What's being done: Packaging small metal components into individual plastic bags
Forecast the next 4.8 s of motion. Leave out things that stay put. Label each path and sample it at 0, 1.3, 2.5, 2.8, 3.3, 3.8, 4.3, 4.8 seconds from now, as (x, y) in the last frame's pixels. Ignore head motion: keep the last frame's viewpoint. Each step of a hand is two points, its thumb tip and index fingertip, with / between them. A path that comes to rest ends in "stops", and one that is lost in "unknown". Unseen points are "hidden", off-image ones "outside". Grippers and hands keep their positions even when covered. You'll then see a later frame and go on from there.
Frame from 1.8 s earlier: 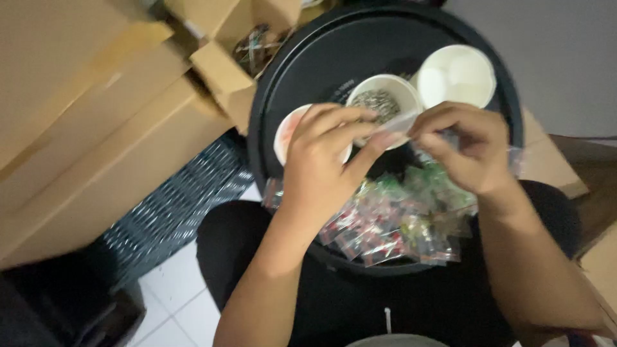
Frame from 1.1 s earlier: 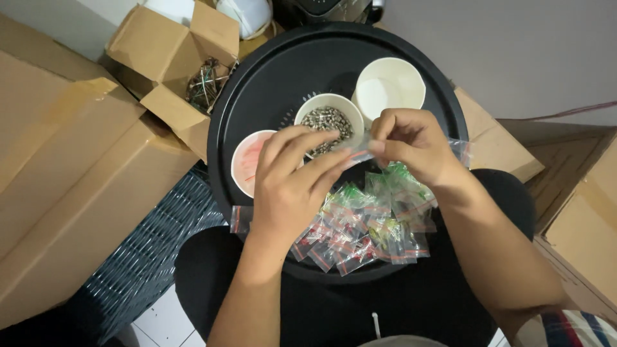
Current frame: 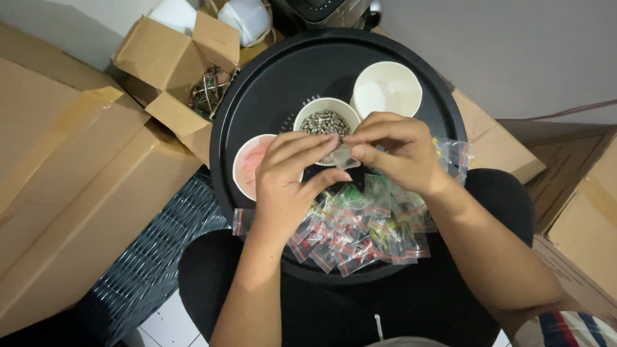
small clear zip bag: (343, 156) (341, 157) (333, 157) (334, 160) (333, 165) (319, 145) stops
left hand: (351, 171)/(337, 139) (346, 159)/(340, 144) (325, 170)/(322, 161) (342, 176)/(327, 151) (356, 187)/(331, 147) (335, 153)/(317, 129) (338, 157)/(314, 127) (333, 153)/(314, 126)
right hand: (348, 150)/(347, 142) (346, 155)/(346, 144) (348, 158)/(341, 165) (349, 144)/(335, 149) (347, 143)/(335, 145) (340, 143)/(333, 137) (343, 147)/(341, 148) (341, 114)/(333, 109)

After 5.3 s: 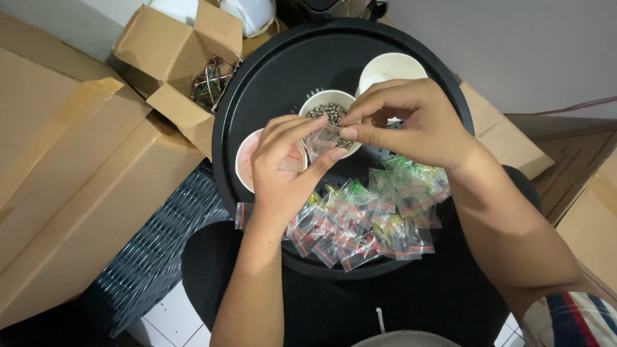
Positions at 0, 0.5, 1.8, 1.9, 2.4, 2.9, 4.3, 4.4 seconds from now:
small clear zip bag: (325, 139) (319, 133) (315, 131) (319, 131) (318, 132) (313, 128) (314, 131) (316, 132)
left hand: (342, 148)/(325, 119) (332, 139)/(315, 115) (330, 139)/(309, 115) (334, 141)/(312, 115) (332, 142)/(307, 110) (318, 134)/(310, 109) (333, 140)/(311, 114) (333, 139)/(311, 116)
right hand: (343, 134)/(344, 129) (351, 109)/(347, 107) (344, 111)/(341, 102) (339, 122)/(337, 110) (333, 129)/(330, 119) (341, 109)/(337, 100) (334, 105)/(336, 95) (336, 113)/(338, 102)

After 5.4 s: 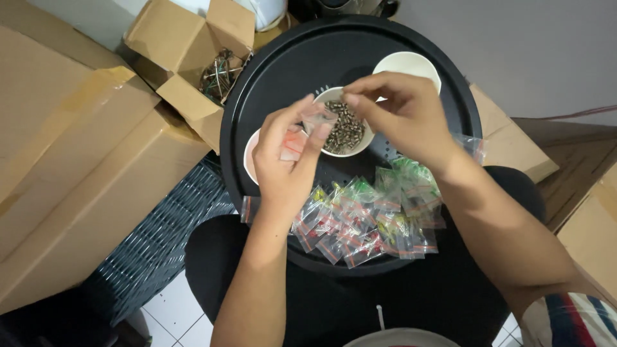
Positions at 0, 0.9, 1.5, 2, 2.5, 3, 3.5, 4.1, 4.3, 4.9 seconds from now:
small clear zip bag: (317, 117) (314, 124) (328, 119) (330, 128) (328, 123) (321, 117) (323, 117) (333, 120) stops
left hand: (330, 125)/(312, 98) (306, 121)/(312, 96) (340, 136)/(332, 114) (348, 144)/(316, 100) (343, 140)/(310, 95) (332, 127)/(308, 92) (333, 127)/(312, 94) (350, 135)/(318, 92) stops
right hand: (348, 101)/(348, 89) (338, 126)/(330, 114) (353, 108)/(356, 93) (346, 120)/(349, 106) (345, 114)/(344, 110) (332, 126)/(333, 125) (335, 131)/(347, 132) (358, 107)/(360, 80) (349, 118)/(353, 105) (349, 120)/(349, 112)

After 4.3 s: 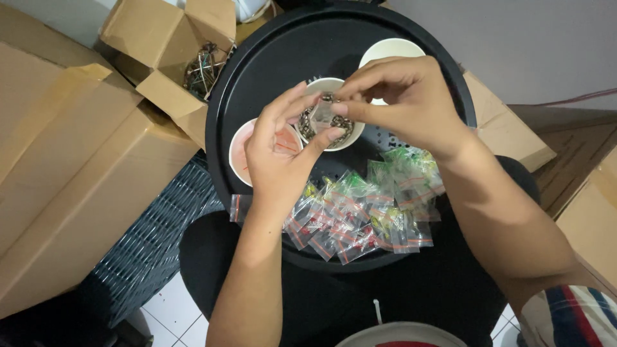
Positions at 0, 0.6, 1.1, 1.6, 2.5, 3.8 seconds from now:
small clear zip bag: (321, 116) (317, 117) (302, 108) (304, 111) (312, 110) (303, 115)
left hand: (341, 132)/(302, 84) (340, 131)/(303, 85) (309, 113)/(290, 82) (306, 110)/(288, 78) (330, 122)/(287, 78) (297, 109)/(276, 74)
right hand: (334, 112)/(337, 97) (334, 114)/(334, 106) (334, 93)/(329, 89) (309, 131)/(306, 125) (324, 79)/(323, 59) (322, 131)/(324, 128)

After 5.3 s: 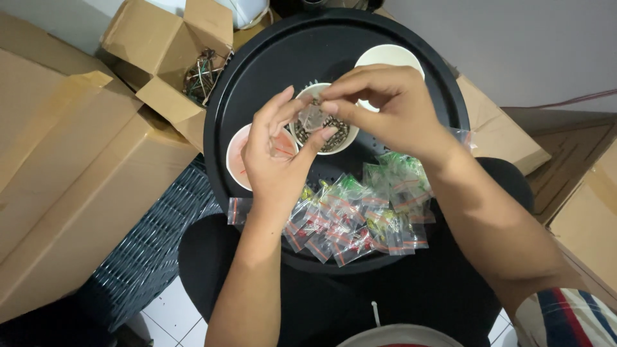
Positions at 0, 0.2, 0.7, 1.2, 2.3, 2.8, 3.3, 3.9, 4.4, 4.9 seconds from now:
small clear zip bag: (310, 118) (308, 119) (306, 119) (306, 114) (294, 110) (308, 115) (299, 114) (298, 115) (301, 113) (311, 120)
left hand: (331, 131)/(290, 90) (330, 130)/(289, 90) (328, 129)/(287, 90) (321, 124)/(281, 88) (310, 118)/(264, 82) (328, 129)/(277, 86) (306, 121)/(267, 84) (301, 119)/(265, 84) (315, 124)/(261, 84) (333, 130)/(269, 83)
right hand: (326, 109)/(324, 97) (321, 112)/(320, 104) (324, 114)/(319, 108) (328, 99)/(326, 93) (316, 116)/(307, 104) (317, 111)/(320, 101) (324, 88)/(323, 86) (310, 134)/(328, 142) (308, 103)/(306, 98) (322, 114)/(324, 100)

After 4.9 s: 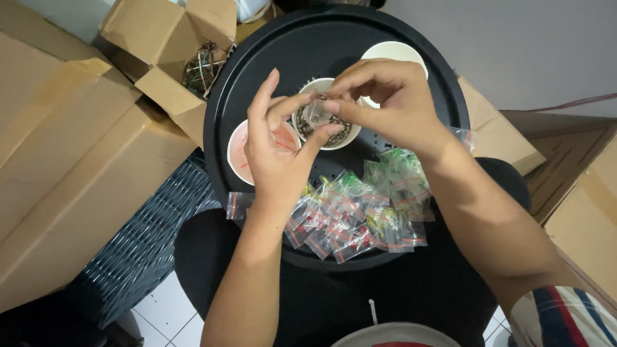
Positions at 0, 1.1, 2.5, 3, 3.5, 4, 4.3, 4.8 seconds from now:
small clear zip bag: (316, 113) (306, 107) (313, 113) (310, 109) (305, 107) (307, 105) (311, 108) (311, 109)
left hand: (338, 124)/(276, 74) (312, 112)/(259, 75) (334, 121)/(264, 73) (327, 116)/(263, 74) (317, 113)/(259, 75) (318, 113)/(260, 74) (328, 118)/(259, 76) (331, 120)/(260, 76)
right hand: (327, 108)/(330, 93) (315, 125)/(314, 125) (324, 104)/(321, 93) (328, 73)/(327, 63) (319, 127)/(327, 124) (320, 121)/(333, 124) (326, 85)/(331, 75) (321, 107)/(325, 95)

